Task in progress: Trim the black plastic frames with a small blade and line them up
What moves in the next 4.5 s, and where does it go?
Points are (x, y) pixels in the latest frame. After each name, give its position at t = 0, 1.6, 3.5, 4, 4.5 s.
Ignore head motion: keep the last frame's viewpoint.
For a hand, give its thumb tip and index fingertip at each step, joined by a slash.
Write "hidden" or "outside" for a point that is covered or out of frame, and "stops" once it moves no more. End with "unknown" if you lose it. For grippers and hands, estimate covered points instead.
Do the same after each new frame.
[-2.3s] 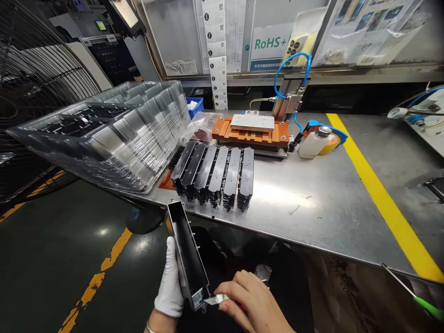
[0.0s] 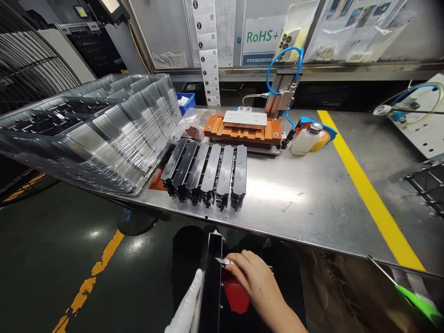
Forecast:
black plastic frame: (211, 287) (207, 285) hidden hidden (193, 286)
small metal utility knife: (226, 262) (229, 257) (242, 250) (247, 244) (255, 252)
right hand: (228, 264)/(225, 261) (234, 260)/(231, 271) (252, 256)/(242, 237) (253, 250)/(242, 234) (239, 255)/(235, 242)

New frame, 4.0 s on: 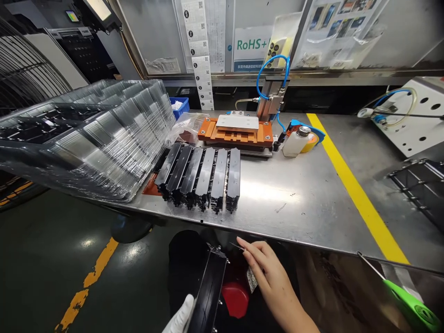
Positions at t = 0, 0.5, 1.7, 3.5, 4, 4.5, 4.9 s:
black plastic frame: hidden (188, 294) (152, 254) hidden hidden (165, 268) (180, 277)
small metal utility knife: (241, 248) (249, 255) (212, 269) (204, 288) (201, 298) (197, 310) (236, 266)
right hand: (247, 253)/(236, 237) (233, 259)/(230, 246) (220, 279)/(211, 256) (210, 292)/(202, 280) unknown

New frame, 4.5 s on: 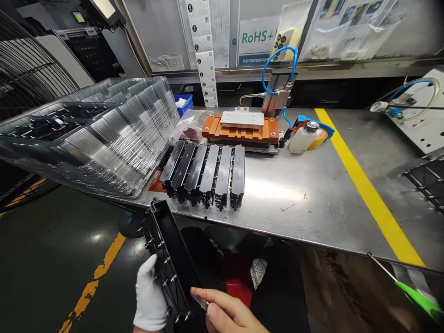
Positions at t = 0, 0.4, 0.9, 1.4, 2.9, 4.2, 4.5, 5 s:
black plastic frame: (171, 262) (186, 271) (214, 286) (211, 280) (206, 273) (202, 270) (200, 268) (177, 271)
small metal utility knife: (202, 302) (240, 262) (239, 266) (233, 267) (231, 275) (231, 265) (238, 275) (234, 291)
left hand: (155, 251)/(169, 242) (186, 276)/(187, 244) (204, 290)/(208, 256) (207, 292)/(204, 254) (198, 284)/(199, 250) (193, 282)/(200, 248) (188, 279)/(201, 247) (179, 268)/(208, 246)
right hand: (207, 307)/(189, 294) (240, 264)/(227, 265) (229, 271)/(239, 275) (235, 263)/(231, 272) (232, 281)/(235, 300) (235, 270)/(227, 281) (239, 280)/(229, 287) (225, 278)/(222, 297)

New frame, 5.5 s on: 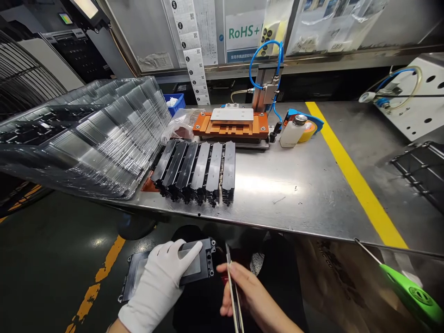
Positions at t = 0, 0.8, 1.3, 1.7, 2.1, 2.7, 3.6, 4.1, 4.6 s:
black plastic frame: (169, 268) (174, 273) (180, 267) (180, 260) (188, 272) (191, 271) (185, 272) stops
small metal utility knife: (233, 289) (234, 256) (226, 256) (221, 294) (222, 273) (225, 275) (221, 262) (219, 262) (215, 269)
left hand: (168, 267)/(198, 243) (168, 282)/(200, 254) (176, 278)/(194, 242) (170, 270)/(189, 253) (185, 272)/(198, 282) (193, 279)/(208, 281) (190, 270)/(195, 279) unknown
right hand: (228, 261)/(214, 270) (230, 260)/(223, 249) (233, 263)/(223, 255) (222, 277)/(213, 287) (211, 292)/(219, 283) (204, 318)/(227, 288) (222, 267)/(218, 274) (213, 278)/(221, 270) (219, 270)/(223, 280)

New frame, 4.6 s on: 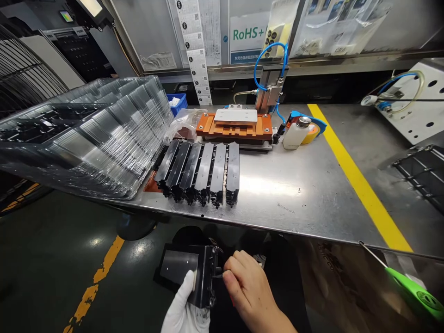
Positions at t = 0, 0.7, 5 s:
black plastic frame: (188, 273) (185, 264) (180, 262)
small metal utility knife: (222, 272) (225, 267) (263, 254)
left hand: (197, 281)/(199, 268) (202, 279)/(193, 259) (202, 275)/(198, 269)
right hand: (226, 272)/(230, 283) (233, 267)/(221, 278) (215, 302)/(236, 281)

